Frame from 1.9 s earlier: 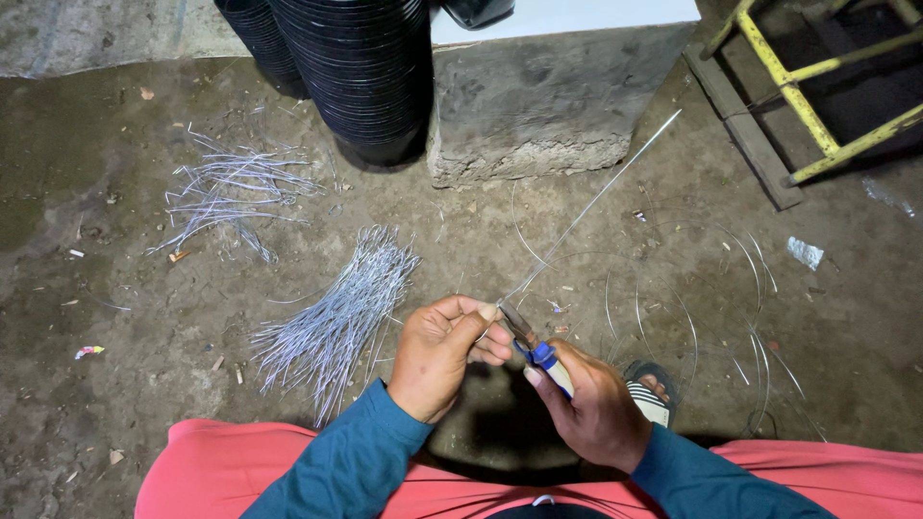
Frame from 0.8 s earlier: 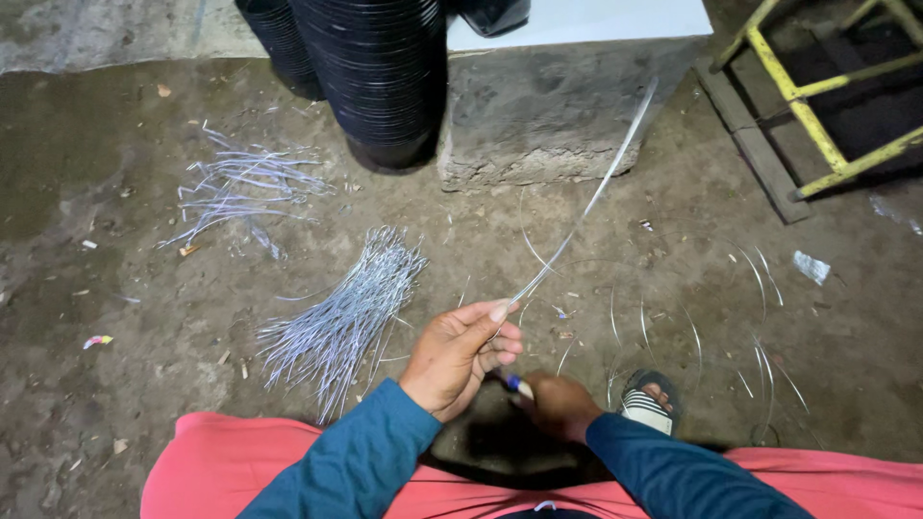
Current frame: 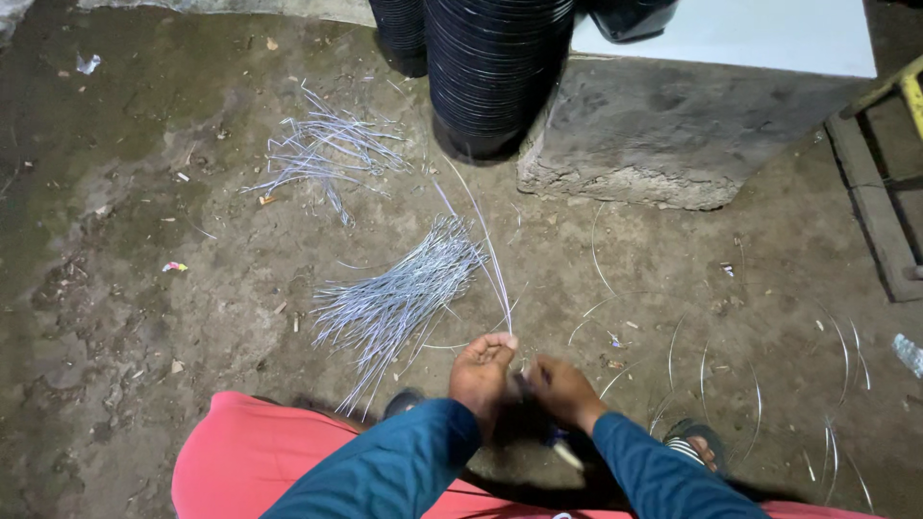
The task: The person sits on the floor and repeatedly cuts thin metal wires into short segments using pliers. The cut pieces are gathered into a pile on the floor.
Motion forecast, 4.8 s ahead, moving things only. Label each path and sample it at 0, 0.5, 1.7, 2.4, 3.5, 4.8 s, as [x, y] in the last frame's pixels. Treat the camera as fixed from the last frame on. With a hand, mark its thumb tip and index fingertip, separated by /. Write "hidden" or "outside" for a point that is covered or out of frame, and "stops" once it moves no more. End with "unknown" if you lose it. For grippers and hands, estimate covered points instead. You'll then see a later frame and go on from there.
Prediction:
twisted bunch of thin wires: [493, 267] [518, 337] [555, 290] [569, 325] [487, 291] hidden
left hand: [511, 343]/[512, 341] [509, 335]/[501, 321] [540, 312]/[547, 305] [553, 338]/[558, 331] [496, 309]/[495, 305] [485, 334]/[487, 331]
right hand: [529, 368]/[533, 376] [530, 329]/[516, 336] [571, 322]/[569, 285] [579, 331]/[577, 327] [607, 306]/[602, 316] [550, 353]/[554, 352]

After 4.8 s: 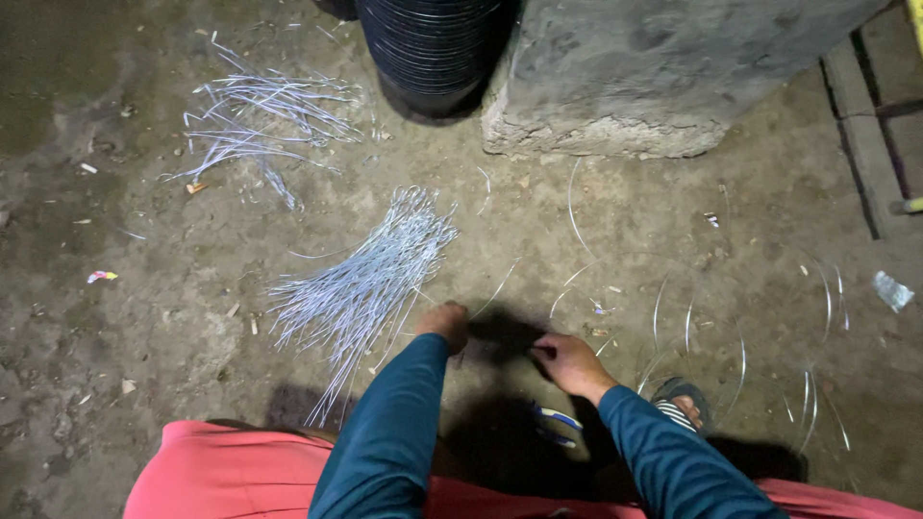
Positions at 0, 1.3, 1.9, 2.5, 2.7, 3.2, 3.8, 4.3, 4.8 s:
looped bunch of thin wires: hidden hidden hidden [503, 235] [532, 241] [589, 295] [667, 368] [796, 337] [767, 318]
left hand: [458, 329]/[461, 323] [423, 261]/[417, 262] [459, 239]/[456, 237] [493, 236]/[492, 225] [521, 247]/[521, 235] [583, 292]/[589, 284] [668, 368]/[684, 380] [676, 411]/[702, 424] [660, 391]/[679, 403]
right hand: [530, 351]/[534, 346] [485, 302]/[495, 312] [519, 260]/[523, 265] [508, 247]/[508, 251] [535, 243]/[536, 248] [600, 291]/[591, 282] [686, 346]/[675, 354] outside outside/[907, 238]

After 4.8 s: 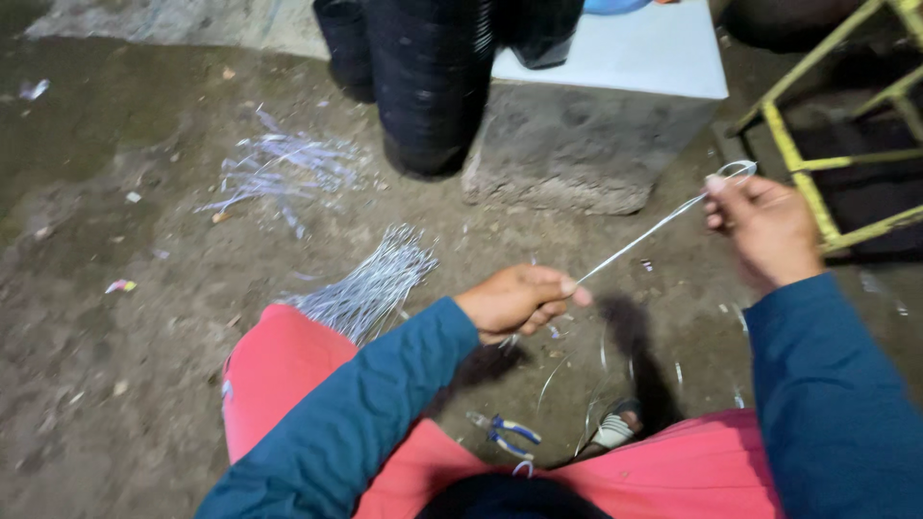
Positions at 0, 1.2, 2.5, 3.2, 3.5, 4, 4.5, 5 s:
looped bunch of thin wires: [635, 242] [609, 277] [598, 292] [596, 300] [594, 324] [591, 301] [578, 308] [583, 299]
left hand: [568, 288]/[585, 303] [607, 290]/[613, 275] [588, 297]/[596, 287] [584, 309]/[589, 296] [587, 329]/[590, 322] [578, 310]/[584, 296] [569, 309]/[574, 302] [569, 311]/[576, 297]
right hand: [714, 184]/[710, 193] [613, 283]/[605, 286] [636, 297]/[630, 296] [614, 317]/[613, 301] [603, 313]/[597, 312] [611, 314]/[610, 300] [585, 327]/[574, 326] [600, 308]/[598, 296]

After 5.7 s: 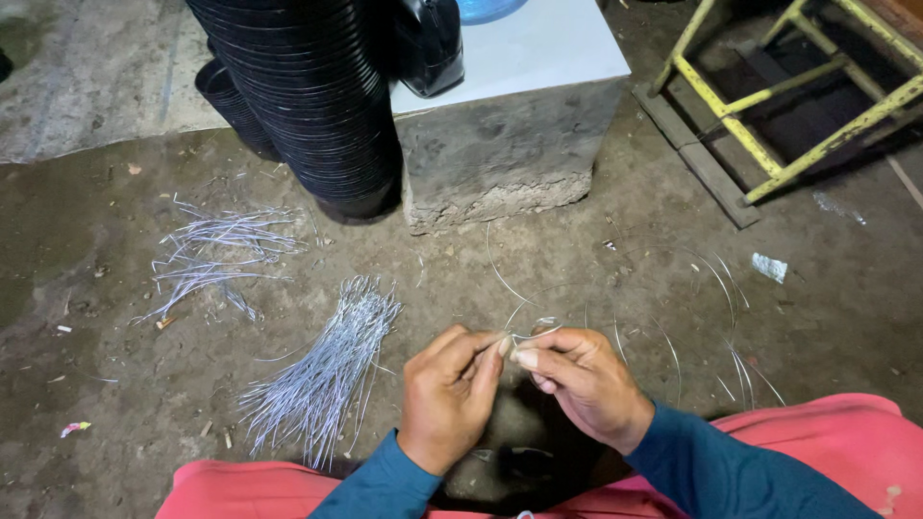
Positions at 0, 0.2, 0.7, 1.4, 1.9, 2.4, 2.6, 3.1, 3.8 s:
looped bunch of thin wires: [512, 339] [509, 338] [525, 359] [514, 347] [505, 343] [523, 360] [532, 373] [526, 370] [533, 384]
left hand: [499, 352]/[501, 337] [499, 352]/[499, 337] [513, 373]/[517, 359] [501, 358]/[503, 346] [497, 354]/[499, 337] [515, 370]/[514, 363] [522, 384]/[521, 372] [510, 384]/[517, 366] [518, 400]/[522, 380]
right hand: [530, 360]/[518, 357] [525, 357]/[518, 357] [536, 350]/[537, 352] [529, 361]/[522, 370] [534, 364]/[535, 368] [542, 372]/[542, 356] [541, 368]/[547, 372] [554, 373]/[545, 352] [542, 389]/[537, 398]

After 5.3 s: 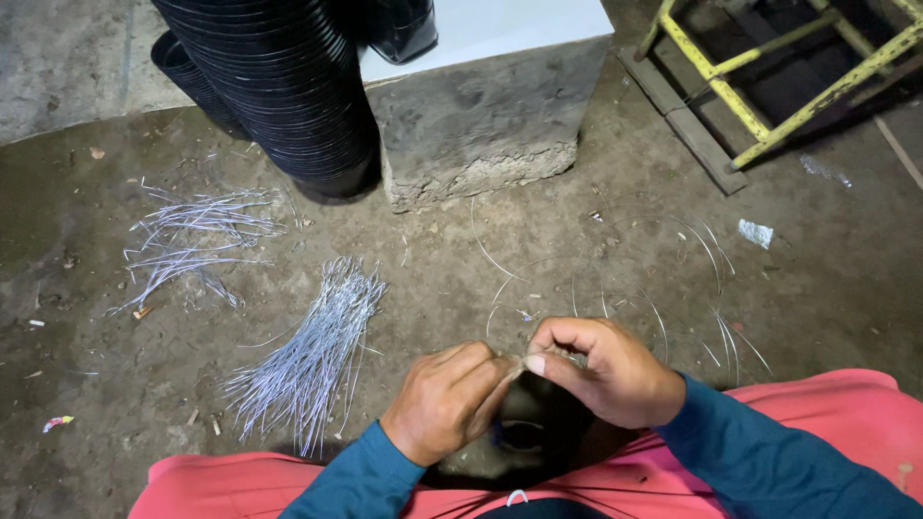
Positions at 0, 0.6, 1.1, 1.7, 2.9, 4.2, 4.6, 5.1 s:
blue and cream handled pliers: [511, 432] [511, 432] [511, 432] hidden [471, 321] [501, 355] stops
looped bunch of thin wires: [522, 362] [496, 358] [456, 304] [469, 255] [445, 222] [500, 252] [499, 244] [491, 238]
left hand: [507, 384]/[508, 368] [493, 363]/[489, 361] [516, 361]/[494, 318] [477, 347]/[478, 338] [419, 319]/[419, 312] [446, 348]/[442, 337] [447, 341]/[442, 324] [444, 331]/[440, 329]
right hand: [537, 365]/[545, 366] [538, 358]/[545, 350] [504, 335]/[499, 336] [493, 429]/[497, 410] [484, 327]/[475, 296] [500, 378]/[502, 362] [498, 374]/[505, 362] [498, 376]/[499, 369]

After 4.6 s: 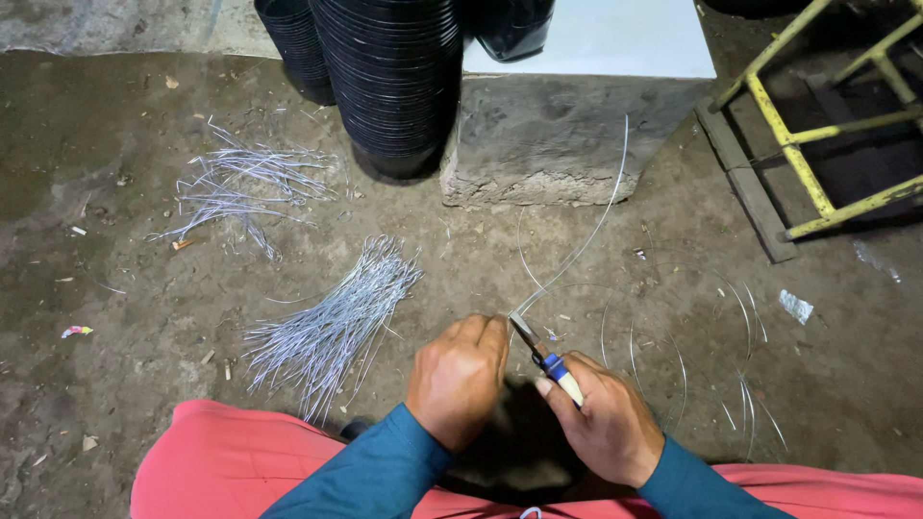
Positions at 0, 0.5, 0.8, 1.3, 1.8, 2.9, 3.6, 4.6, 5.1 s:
blue and cream handled pliers: [551, 365] [552, 362] [557, 368] [559, 374] [561, 378] [564, 384] [563, 378] stops
looped bunch of thin wires: [577, 257] [575, 248] [582, 250] [586, 256] [599, 256] [612, 272] [605, 268] [592, 258] [588, 267]
left hand: [504, 341]/[500, 324] [507, 331]/[503, 328] [508, 334]/[509, 324] [507, 335]/[511, 327] [513, 337]/[521, 338] [509, 340]/[522, 354] [514, 347]/[513, 324] stops

